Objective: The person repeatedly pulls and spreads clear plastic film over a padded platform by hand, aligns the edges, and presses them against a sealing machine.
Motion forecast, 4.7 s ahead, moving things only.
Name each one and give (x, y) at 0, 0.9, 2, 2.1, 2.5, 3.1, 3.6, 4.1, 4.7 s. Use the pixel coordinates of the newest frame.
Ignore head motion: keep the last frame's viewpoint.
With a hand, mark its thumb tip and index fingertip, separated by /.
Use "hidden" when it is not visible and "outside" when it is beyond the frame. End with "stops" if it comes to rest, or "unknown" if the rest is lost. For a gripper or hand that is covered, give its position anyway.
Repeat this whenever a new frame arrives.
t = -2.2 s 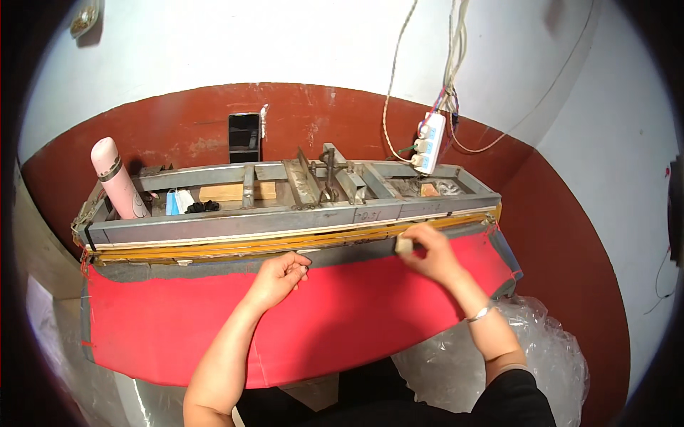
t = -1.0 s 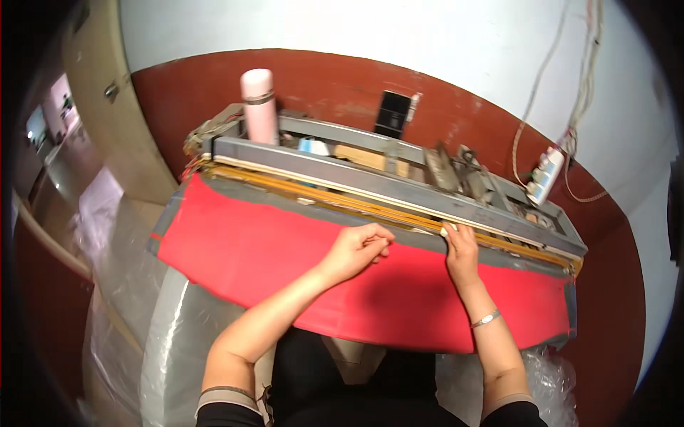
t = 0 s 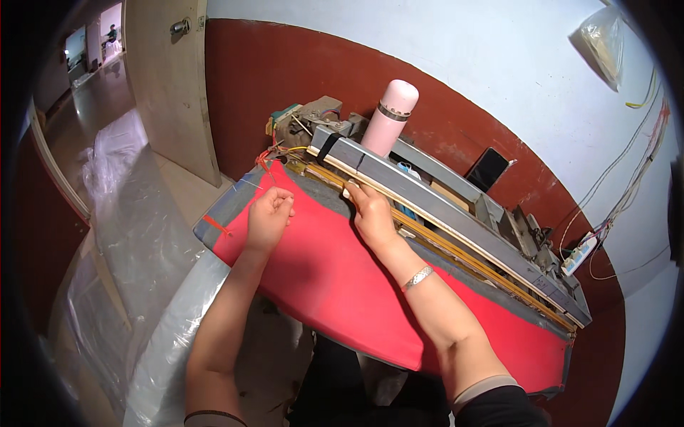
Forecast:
small pale block: (346, 193) (340, 185) (535, 314) (534, 314) (534, 313) (534, 315) (535, 314) hidden hidden
left hand: (289, 199)/(291, 199) (283, 195)/(284, 197) (348, 192)/(345, 185) (348, 192)/(346, 186) (333, 183)/(331, 184) (349, 191)/(344, 187) (323, 181)/(319, 186) (347, 188)/(341, 188) (348, 195)/(349, 189)
right hand: (361, 205)/(351, 189) (354, 200)/(345, 184) (536, 321)/(540, 312) stops

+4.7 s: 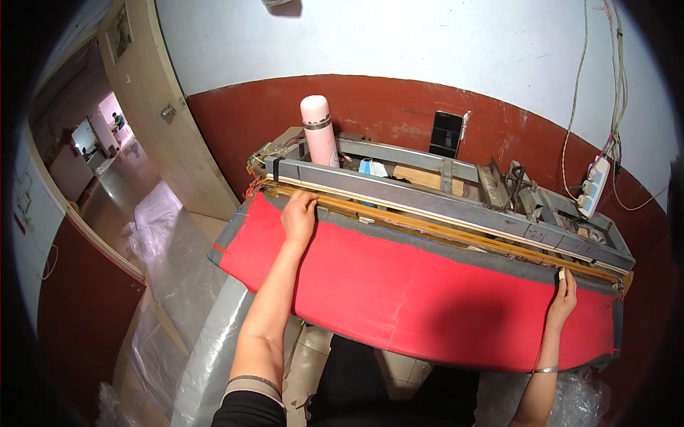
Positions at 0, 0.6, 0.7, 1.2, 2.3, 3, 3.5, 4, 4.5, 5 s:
left hand: (316, 201)/(315, 196) (313, 195)/(312, 196) (311, 195)/(310, 197) (278, 192)/(279, 204) (457, 141)/(429, 112) (454, 143)/(419, 106) (455, 142)/(424, 103) (418, 138)/(426, 110) (429, 148)/(404, 105) (214, 316)/(200, 306)

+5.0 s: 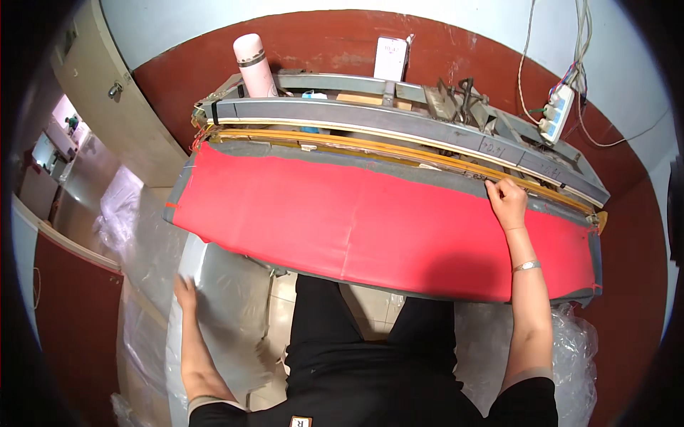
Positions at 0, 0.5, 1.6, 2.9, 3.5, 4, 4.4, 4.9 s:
clear plastic film sheet: (208, 299) (201, 301) (306, 328) (388, 270) (409, 268) (410, 265) (391, 255) (368, 222)
left hand: (186, 277)/(172, 270) (191, 291)/(181, 283) (335, 354)/(322, 324) (196, 166)/(195, 160) (233, 173)/(222, 161) (199, 172)/(194, 161) (185, 168)/(182, 171) (176, 323)/(166, 321)
right hand: (493, 184)/(503, 195) (497, 182)/(508, 194) (376, 334)/(387, 330) (586, 279)/(586, 279) (621, 244)/(624, 239) (575, 265)/(586, 257) (566, 258)/(586, 246) (583, 214)/(590, 208)

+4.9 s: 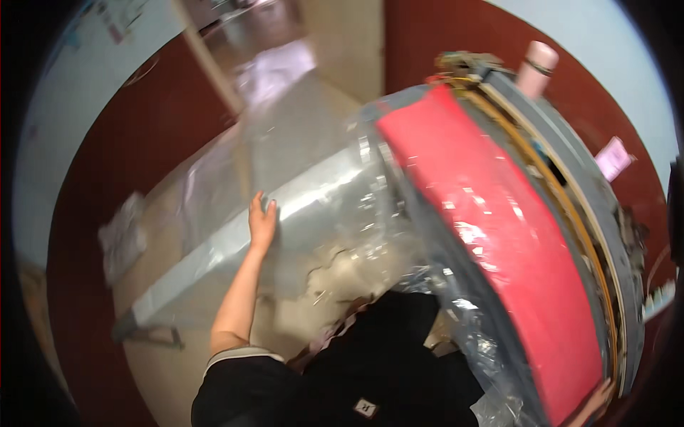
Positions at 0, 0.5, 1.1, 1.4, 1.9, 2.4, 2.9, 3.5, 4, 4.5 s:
clear plastic film sheet: (476, 251) (496, 227) (508, 299) stops
clear plastic film sheet: (273, 219) (248, 242) (248, 263) (488, 307) (506, 368) (519, 374) (521, 362) (533, 373) (536, 378) (533, 380)
left hand: (275, 201)/(263, 191) (196, 275)/(192, 276) (353, 218)/(370, 206) (553, 191)/(579, 192) (525, 267)/(529, 259) (524, 258)/(522, 253) (518, 270)/(514, 265) (520, 278)/(526, 269) (522, 276)/(521, 270) (524, 285)/(528, 273)
right hand: (609, 382)/(614, 383) (623, 337)/(633, 333) (527, 297)/(535, 267) (480, 362)/(483, 342) outside outside (594, 409)/(594, 414) (591, 412)/(589, 416) outside outside

